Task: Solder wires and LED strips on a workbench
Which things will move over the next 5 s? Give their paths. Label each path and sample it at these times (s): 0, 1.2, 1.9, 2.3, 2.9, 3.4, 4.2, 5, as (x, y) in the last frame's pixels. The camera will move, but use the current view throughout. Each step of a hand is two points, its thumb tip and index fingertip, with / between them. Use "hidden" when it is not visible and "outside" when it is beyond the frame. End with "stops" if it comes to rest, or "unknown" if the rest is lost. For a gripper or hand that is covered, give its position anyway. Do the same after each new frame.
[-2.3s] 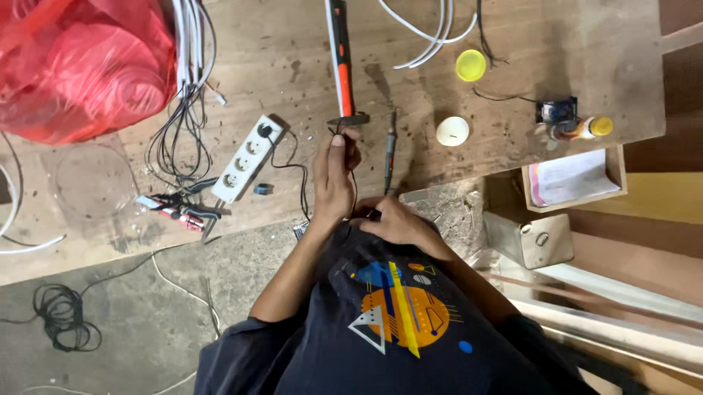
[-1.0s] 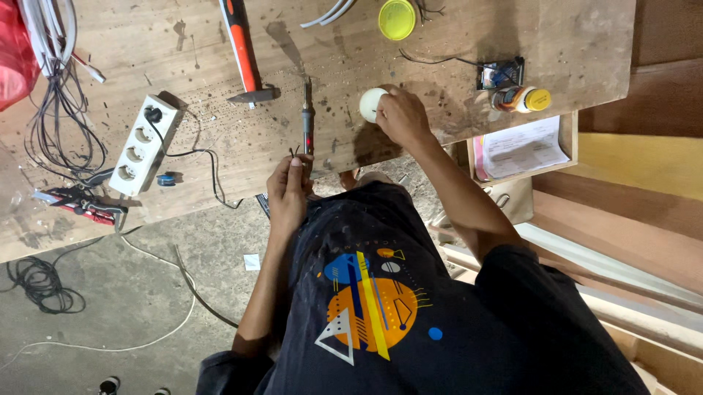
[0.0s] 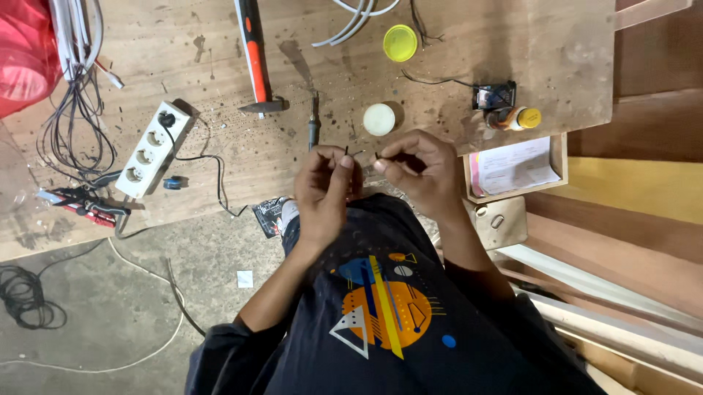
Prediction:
short black two-core wire: (347, 157) (354, 182) (361, 194) (363, 193) (364, 192) (367, 192) (333, 176) (283, 199)
tiny black flux applicator stick: (377, 157) (371, 182) (376, 187) (372, 190) (374, 183) (376, 183) (383, 127) (375, 131)
left hand: (347, 155)/(353, 159) (355, 182)/(358, 182) (362, 193)/(363, 203) (368, 198)/(367, 205) (368, 196)/(367, 203) (370, 196)/(371, 204) (336, 179)/(340, 183) (282, 198)/(289, 204)
right hand: (380, 162)/(387, 152) (378, 180)/(380, 173) (383, 184)/(383, 177) (379, 189)/(377, 182) (379, 184)/(378, 177) (384, 182)/(380, 174) (384, 130)/(385, 124) (314, 159)/(325, 151)

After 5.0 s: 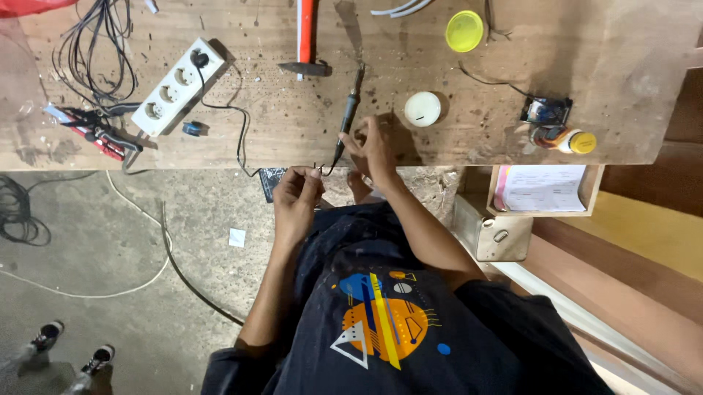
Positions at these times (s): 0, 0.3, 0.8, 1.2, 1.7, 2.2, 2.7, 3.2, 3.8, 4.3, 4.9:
gray soldering iron: (350, 110) (339, 108) (318, 129) (316, 122) (313, 115) (314, 119) (310, 117) (305, 115) (308, 115) (306, 114) (312, 140)
short black two-core wire: (315, 170) (280, 186) (262, 107) (272, 104) (272, 100) (273, 102) (272, 101) (274, 101) (275, 102) (273, 102) (252, 102)
thin silver solder wire: hidden hidden hidden (280, 99) (282, 88) (287, 87) (285, 86) (285, 87) (286, 87) (284, 86) (231, 90)
left hand: (316, 169)/(320, 176) (289, 181)/(288, 187) (271, 101)/(270, 91) (276, 93)/(280, 87) (281, 96)/(277, 90) (280, 98)/(278, 94) (279, 97)/(278, 92) (280, 97)/(279, 92) (282, 99)/(279, 94) (280, 95)/(279, 90) (246, 106)/(253, 106)
right hand: (348, 133)/(361, 127) (337, 128)/(348, 117) (317, 159)/(325, 150) (342, 143)/(348, 132) (340, 125)/(339, 119) (338, 129)/(337, 124) (334, 129)/(335, 123) (331, 128)/(331, 121) (333, 130)/(335, 124) (332, 128)/(333, 122) (347, 156)/(337, 145)

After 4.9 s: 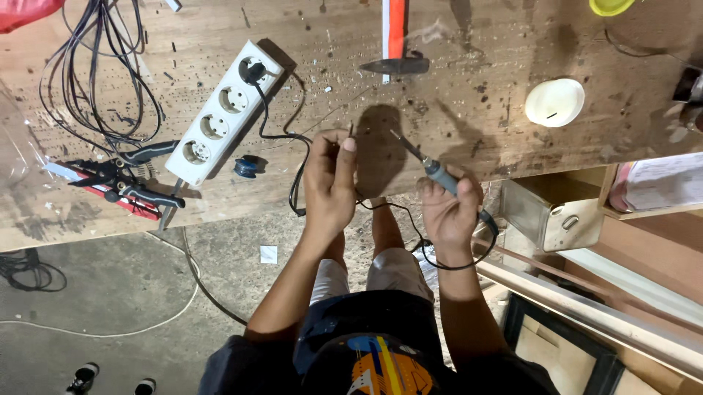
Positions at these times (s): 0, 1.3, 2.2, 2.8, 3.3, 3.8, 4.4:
gray soldering iron: (443, 178) (423, 180) stops
right hand: (465, 184)/(449, 170) (438, 188)/(429, 172) (430, 190)/(426, 175) (443, 183)/(431, 173) (435, 192)/(430, 178) (444, 191)/(432, 176) (434, 196)/(431, 182)

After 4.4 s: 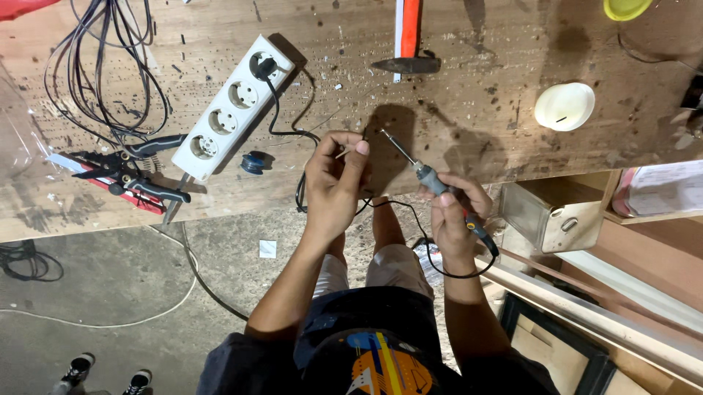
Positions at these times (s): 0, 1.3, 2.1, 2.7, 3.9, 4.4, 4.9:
gray soldering iron: (433, 182) (427, 181) (436, 192) (438, 194) (439, 193) (442, 193) (460, 187)
short black two-core wire: (364, 137) (364, 136) (375, 156) (380, 160) (380, 154) (390, 155) (407, 153)
left hand: (360, 149)/(363, 148) (360, 143)/(365, 143) (374, 151)/(369, 160) (378, 154)/(372, 163) (379, 157)/(377, 163) (397, 156)/(393, 163) (405, 150)/(404, 159)
right hand: (443, 198)/(439, 184) (431, 198)/(432, 180) (443, 208)/(441, 190) (443, 209)/(442, 192) (442, 205)/(443, 189) (447, 204)/(449, 190) (465, 200)/(463, 186)

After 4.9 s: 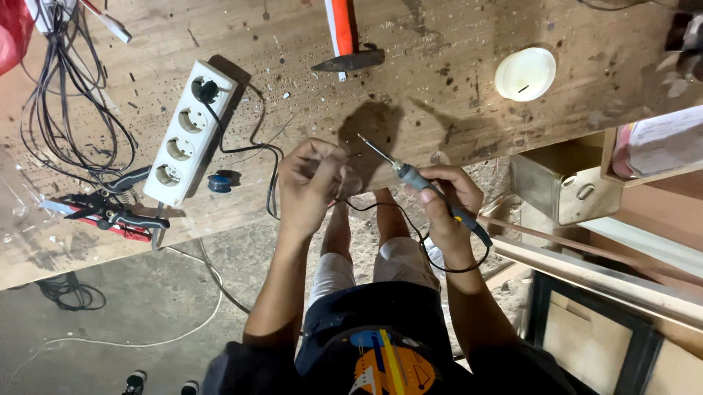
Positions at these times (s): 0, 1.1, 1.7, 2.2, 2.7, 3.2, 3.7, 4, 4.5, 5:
gray soldering iron: (414, 179) (488, 131) (447, 114) (418, 100) (415, 98) (410, 97) (407, 100) (405, 101) (403, 95) (400, 95)
short black two-core wire: (347, 155) (390, 125) (325, 131) (338, 97) stops
left hand: (344, 152)/(345, 161) (378, 123)/(381, 127) (332, 118)/(329, 112) (344, 102)/(339, 101) stops
right hand: (419, 192)/(419, 177) (500, 146)/(497, 129) (460, 120)/(455, 105) (430, 101)/(422, 90) (415, 106)/(419, 91) (415, 103)/(417, 93) (419, 97)/(426, 99) (419, 93)/(426, 99) (418, 86)/(426, 94) (412, 86)/(420, 96)

